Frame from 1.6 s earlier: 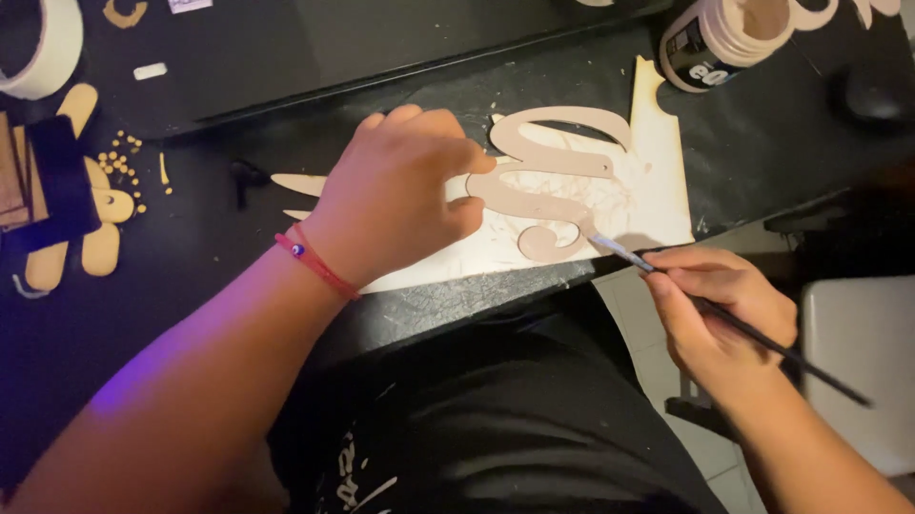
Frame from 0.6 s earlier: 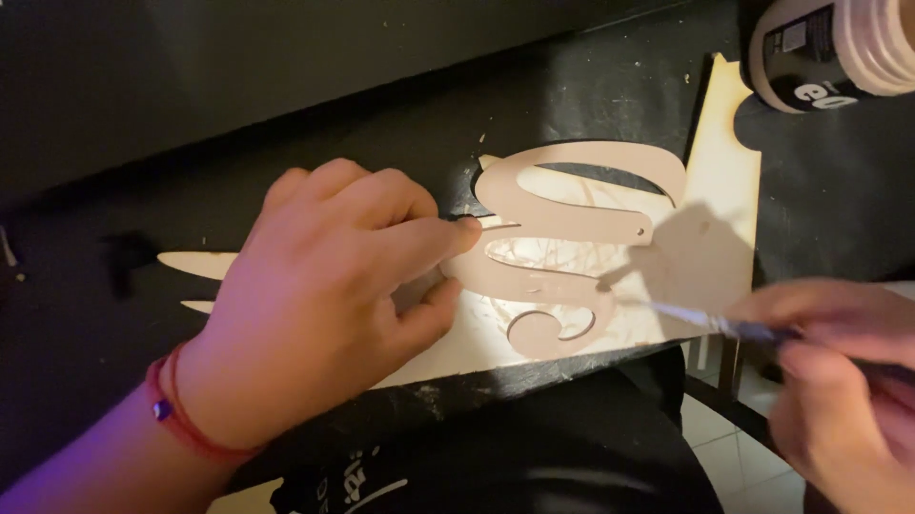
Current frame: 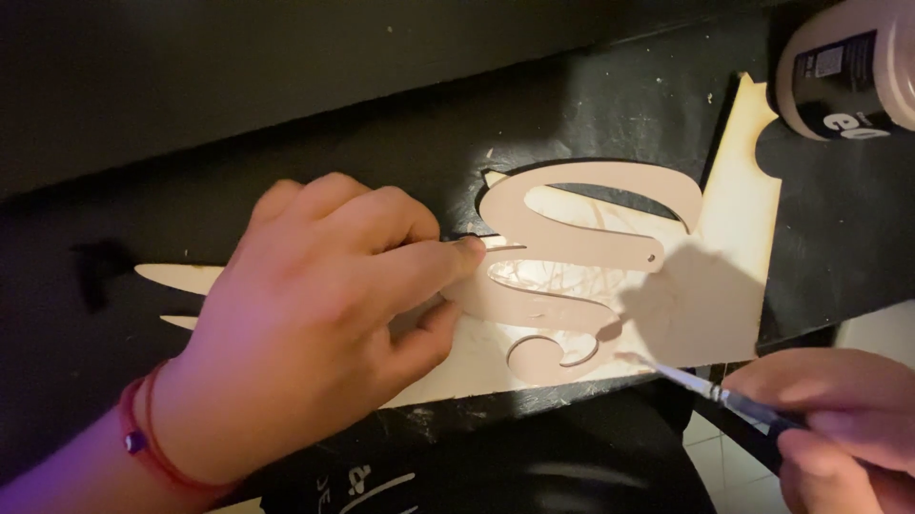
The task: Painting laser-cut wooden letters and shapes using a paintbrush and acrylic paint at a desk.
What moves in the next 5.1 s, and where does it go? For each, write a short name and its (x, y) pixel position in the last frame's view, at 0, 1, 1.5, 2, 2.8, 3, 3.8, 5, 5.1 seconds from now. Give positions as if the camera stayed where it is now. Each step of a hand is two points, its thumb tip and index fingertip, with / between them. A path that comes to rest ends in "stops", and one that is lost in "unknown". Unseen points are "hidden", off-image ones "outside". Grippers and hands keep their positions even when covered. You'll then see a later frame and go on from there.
dark-handled paintbrush: (786, 428) (790, 368) (778, 391) (788, 396) (830, 368) (815, 367) (740, 344) (676, 315) (703, 341)
left hand: (448, 298)/(472, 271) (434, 300)/(469, 271) (435, 307)/(467, 272) (436, 308)/(468, 271) (430, 298)/(468, 271) (434, 300)/(465, 271) (417, 299)/(454, 278) stops
right hand: (788, 422)/(765, 405) (743, 370)/(742, 345) (708, 387)/(721, 375) (691, 390)/(721, 360) (785, 364)/(796, 361) (747, 378)/(773, 349) (639, 342)/(648, 316) (557, 333)/(573, 299) (597, 349)/(622, 315)

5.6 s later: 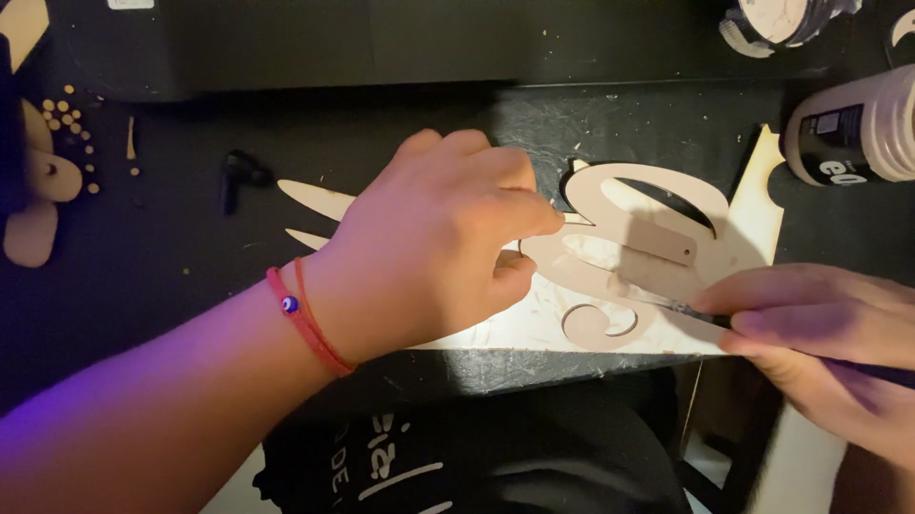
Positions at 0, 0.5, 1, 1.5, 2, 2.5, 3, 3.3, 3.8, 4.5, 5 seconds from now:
dark-handled paintbrush: (801, 343) (810, 329) (812, 343) (800, 363) (838, 367) (792, 350) (833, 358) (803, 319) (769, 327) (790, 335) (741, 305)
left hand: (503, 256)/(543, 243) (504, 254)/(541, 242) (509, 257)/(537, 243) (508, 256)/(536, 242) (511, 259)/(541, 239) (512, 256)/(543, 238) (507, 258)/(543, 235) (504, 253)/(542, 234) (502, 250)/(548, 231) (501, 254)/(542, 238) (482, 250)/(536, 239)
right hand: (744, 351)/(737, 336) (740, 329)/(733, 314) (714, 334)/(713, 326) (699, 353)/(705, 329) (763, 355)/(740, 346) (696, 340)/(699, 332) (783, 355)/(766, 340) (715, 315)/(714, 295) (693, 324)/(682, 293) (693, 324)/(675, 319) (646, 299)/(657, 291)

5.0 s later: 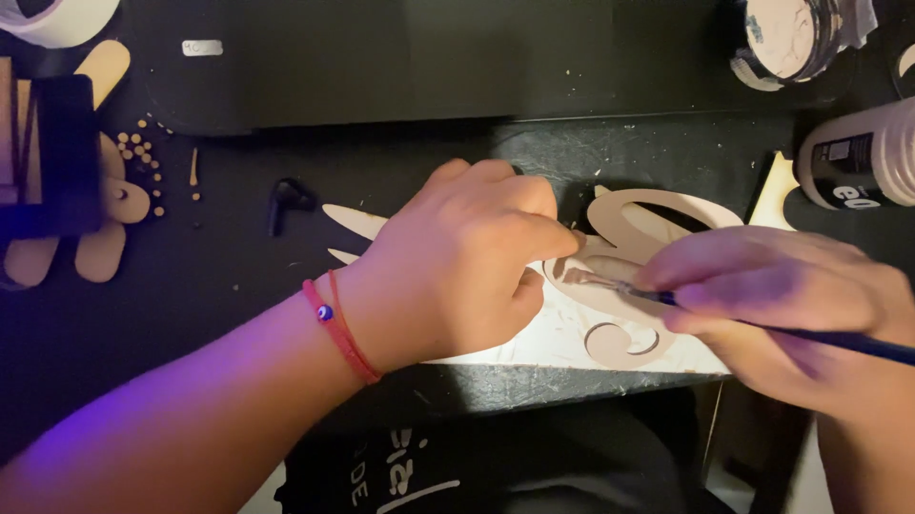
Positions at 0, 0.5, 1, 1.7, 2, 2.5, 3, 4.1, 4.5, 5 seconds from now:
dark-handled paintbrush: (765, 324) (744, 370) (794, 380) (738, 334) (786, 391) (799, 388) (821, 394) outside outside outside
left hand: (512, 271)/(562, 261) (522, 250)/(563, 263) (512, 256)/(528, 278) (510, 252)/(537, 276) (506, 254)/(550, 271) (525, 267)/(562, 261) (520, 266)/(559, 260) (511, 271)/(552, 250) (499, 276)/(541, 252) (486, 268)/(538, 251)
right hand: (672, 318)/(682, 311) (668, 356)/(688, 346) (716, 368)/(697, 362) (696, 346)/(681, 337) (734, 391)/(718, 369) (743, 389)/(720, 375) (768, 399)/(746, 377) outside outside outside

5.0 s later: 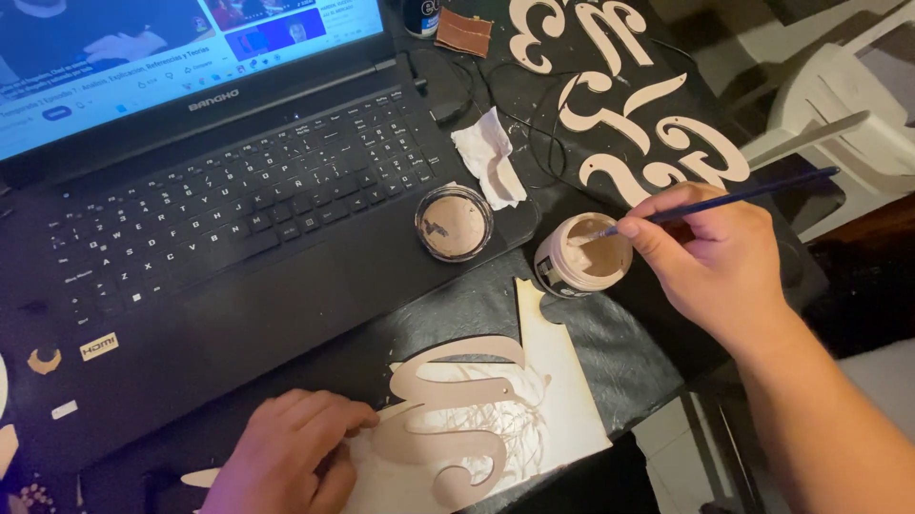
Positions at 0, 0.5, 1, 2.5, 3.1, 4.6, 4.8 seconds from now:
dark-handled paintbrush: (701, 206) (771, 200) (627, 342) (532, 369) (525, 385) (562, 382) (529, 408)
left hand: (338, 456)/(374, 424) (333, 454)/(370, 423) (310, 488)/(318, 480) (346, 457)/(332, 482) (351, 456)/(332, 497) (359, 465)/(333, 493) (351, 459)/(329, 497)
right hand: (624, 220)/(634, 229) (734, 190)/(736, 214) (618, 353)/(614, 346) (522, 368)/(530, 362) (497, 385)/(513, 383) (531, 395)/(531, 384) (508, 419)/(519, 400)

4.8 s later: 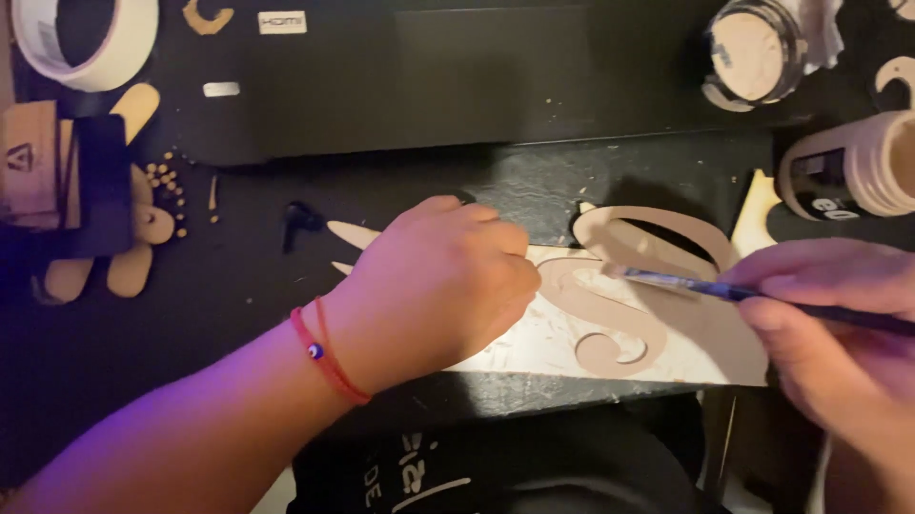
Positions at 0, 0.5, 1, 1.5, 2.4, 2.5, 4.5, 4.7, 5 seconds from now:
dark-handled paintbrush: (793, 304) (729, 314) (755, 278) (747, 249) (739, 271) (734, 270) (884, 316) (888, 314) (896, 311)
left hand: (512, 283)/(482, 310) (525, 274)/(492, 298) (525, 271)/(491, 298) (523, 273)/(487, 300) (508, 268)/(471, 300) (507, 272)/(473, 299) (544, 320)/(506, 337) (501, 511)/outside unknown
right hand: (750, 307)/(777, 291) (669, 302)/(685, 297) (688, 272)/(707, 277) (701, 247)/(718, 258) (686, 268)/(697, 279) (697, 261)/(715, 273) (893, 273)/(869, 270) unknown

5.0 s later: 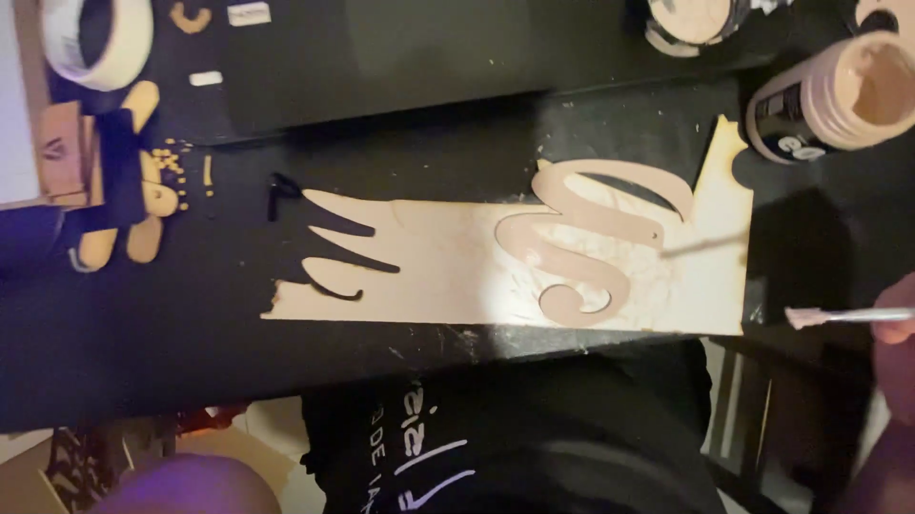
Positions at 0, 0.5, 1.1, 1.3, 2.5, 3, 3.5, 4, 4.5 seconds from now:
dark-handled paintbrush: (895, 258) (860, 220) (616, 165) (657, 157) (757, 276) (706, 266) outside outside (777, 402)
wooden cursive letter M: (595, 230) (595, 230) (567, 226) (564, 235) (581, 205) (541, 195) (512, 210) (519, 211) (517, 199)

